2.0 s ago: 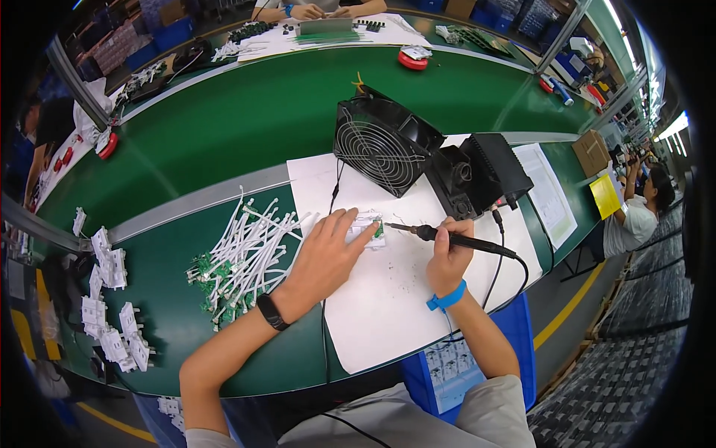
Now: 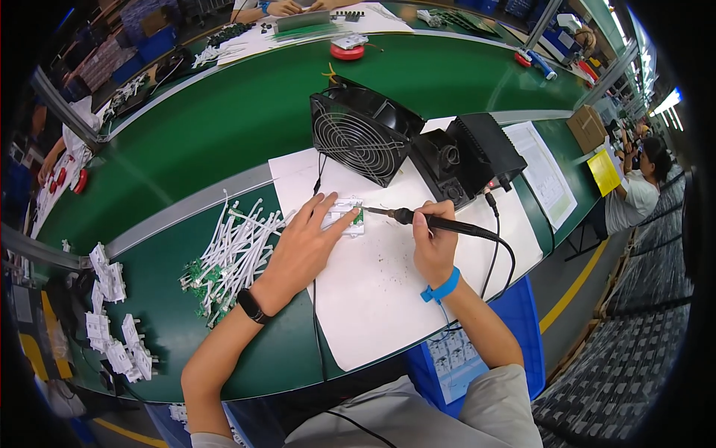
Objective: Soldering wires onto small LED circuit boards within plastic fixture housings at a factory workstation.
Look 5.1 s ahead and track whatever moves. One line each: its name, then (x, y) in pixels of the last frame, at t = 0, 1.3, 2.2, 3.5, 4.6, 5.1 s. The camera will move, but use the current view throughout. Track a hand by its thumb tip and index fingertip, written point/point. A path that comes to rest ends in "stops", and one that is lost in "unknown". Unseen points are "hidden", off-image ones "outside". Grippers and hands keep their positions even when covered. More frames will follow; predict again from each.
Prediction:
black soldering iron: (434, 222) (428, 238) (433, 234) (440, 234) (470, 156) (476, 158)
white plastic housing with wired board: (343, 217) (345, 230) (342, 229) (343, 230) (304, 277) (153, 240)
left hand: (321, 235)/(353, 210) (364, 264)/(357, 232) (369, 263)/(358, 233) (368, 263)/(357, 233) (374, 260)/(365, 230) (248, 194)/(222, 158)
right hand: (411, 214)/(419, 214) (413, 224)/(427, 231) (423, 218)/(433, 228) (434, 217)/(441, 227) (452, 148)/(457, 148) (419, 214)/(422, 211)

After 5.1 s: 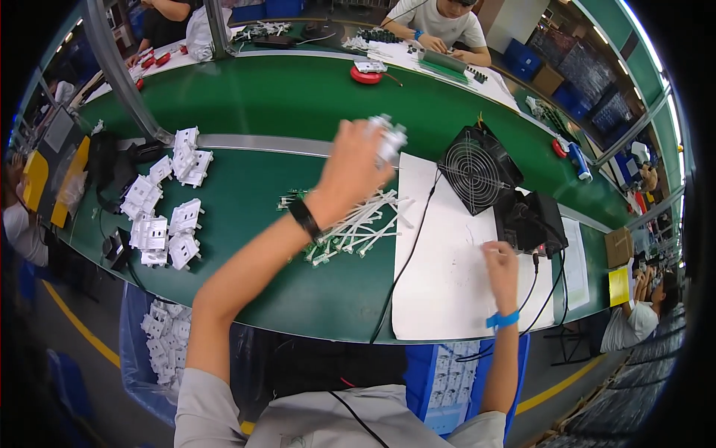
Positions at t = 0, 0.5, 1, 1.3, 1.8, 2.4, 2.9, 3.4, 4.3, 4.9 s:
black soldering iron: (537, 221) (537, 221) (537, 221) (537, 221) (537, 221) (537, 221) (537, 221) (537, 221) (535, 221) (546, 233)
white plastic housing with wired board: (386, 139) (229, 102) stops
white plastic housing: (186, 141) (186, 141) (181, 145) (211, 140) (293, 200) (312, 214) (357, 188) (385, 213) (447, 236) (444, 236)
white wire with green board: hidden hidden (396, 159) (426, 164) (344, 229) (355, 271) (373, 224) (362, 255) hidden hidden
left hand: (384, 164)/(380, 128) (232, 149)/(215, 130) (199, 175)/(195, 153) (204, 151)/(202, 140) (299, 202)/(301, 183) (326, 220)/(316, 208) (361, 177)/(345, 175) (395, 204)/(385, 198) (449, 238)/(449, 217) (442, 248)/(448, 220)
right hand: (485, 245)/(487, 244) (374, 182)/(379, 181) (385, 151)/(390, 152) (408, 147)/(413, 149) (335, 199)/(336, 199) (340, 214)/(339, 203) (375, 217)/(373, 204) (453, 226)/(447, 221) (532, 213)/(532, 215) (550, 227)/(549, 228)

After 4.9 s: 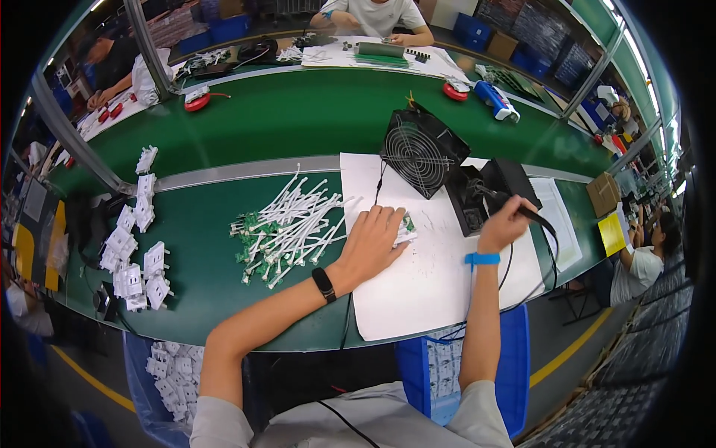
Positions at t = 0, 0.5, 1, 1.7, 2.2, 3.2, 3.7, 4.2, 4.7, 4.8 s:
black soldering iron: (512, 204) (471, 236) (464, 235) (464, 235) (461, 236) (466, 242) (478, 241) (465, 240) (457, 242) (454, 241)
left hand: (402, 242)/(401, 213) (393, 249)/(399, 224) (391, 250)/(401, 226) (393, 250)/(400, 226) (392, 250)/(400, 226) (383, 245)/(396, 225) (375, 246)/(398, 226) (400, 249)/(404, 224) (395, 250)/(398, 227) (396, 250)/(399, 228)
right hand: (518, 196)/(517, 197) (472, 233)/(474, 233) (457, 234)/(461, 232) (455, 234)/(461, 233) (452, 234)/(457, 232) (451, 240)/(457, 242) (470, 236)/(473, 238) (451, 239)/(465, 240) (441, 238)/(453, 239) (439, 237)/(451, 238)

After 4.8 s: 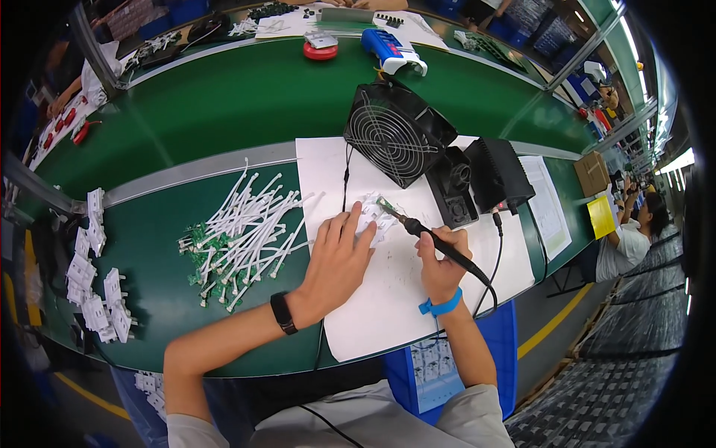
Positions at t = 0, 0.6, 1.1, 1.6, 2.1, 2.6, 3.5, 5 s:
black soldering iron: (436, 243) (438, 240) (453, 244) (451, 244) (456, 246) (498, 190) (487, 177) (487, 177)
white plastic housing: (374, 217) (374, 217) (373, 218) (372, 218) (377, 218) (375, 219) (158, 140) (54, 193)
white plastic housing: (95, 204) (95, 204) (95, 204) (95, 204) (95, 204) (95, 204) (95, 204) (128, 186)
right hand: (417, 233)/(432, 235) (419, 230)/(434, 234) (445, 230)/(455, 238) (443, 228)/(453, 237) (451, 229)/(460, 240) (495, 176)/(495, 184) (443, 217)/(437, 218) (177, 203)/(187, 199)

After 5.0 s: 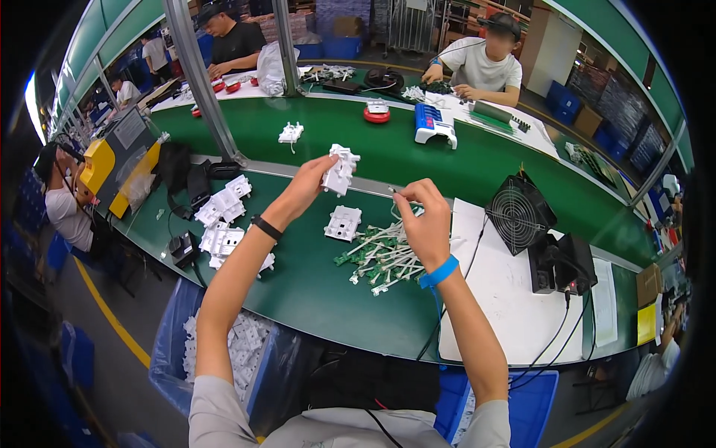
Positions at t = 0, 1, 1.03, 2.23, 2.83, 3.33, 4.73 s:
black soldering iron: (568, 262) (568, 262) (568, 262) (572, 263) (545, 292) (534, 295) (527, 306)
white plastic housing: (340, 169) (365, 200) (364, 195) (481, 290) (483, 286) (477, 284) (473, 278)
white wire with green board: (407, 205) (397, 221) (396, 213) hidden hidden hidden hidden
left hand: (337, 156)/(348, 155) (379, 191)/(375, 196) (377, 182)/(373, 187) (492, 288)/(493, 268) (472, 302)/(488, 273) (465, 299)/(483, 282) (459, 289)/(481, 279)
right hand: (394, 198)/(402, 199) (395, 205)/(394, 205) (396, 207)/(394, 206) (563, 255)/(564, 255) (549, 288)/(548, 286) (532, 288)/(530, 288) (516, 297)/(522, 297)

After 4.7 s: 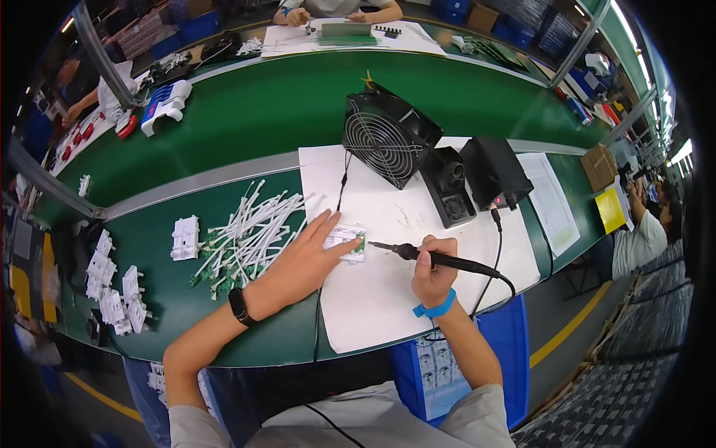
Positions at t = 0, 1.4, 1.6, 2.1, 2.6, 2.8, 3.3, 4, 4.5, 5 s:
black soldering iron: (432, 258) (426, 259) (426, 258) (432, 252) (440, 242) (433, 249) (425, 246) (437, 250) stops
white plastic housing: (346, 243) (346, 238) (345, 238) (348, 237) (364, 234) stops
left hand: (335, 260)/(359, 239) (336, 256)/(357, 237) (336, 255)/(357, 235) (340, 261)/(357, 231) (365, 264)/(365, 235) stops
right hand: (414, 249)/(423, 246) (403, 252)/(414, 248) (403, 250)/(414, 247) (413, 244)/(420, 243) (430, 237)/(441, 238) (421, 241)/(431, 242) (412, 239)/(420, 240) (422, 238)/(431, 241) (429, 235)/(436, 242) (428, 235)/(436, 243)

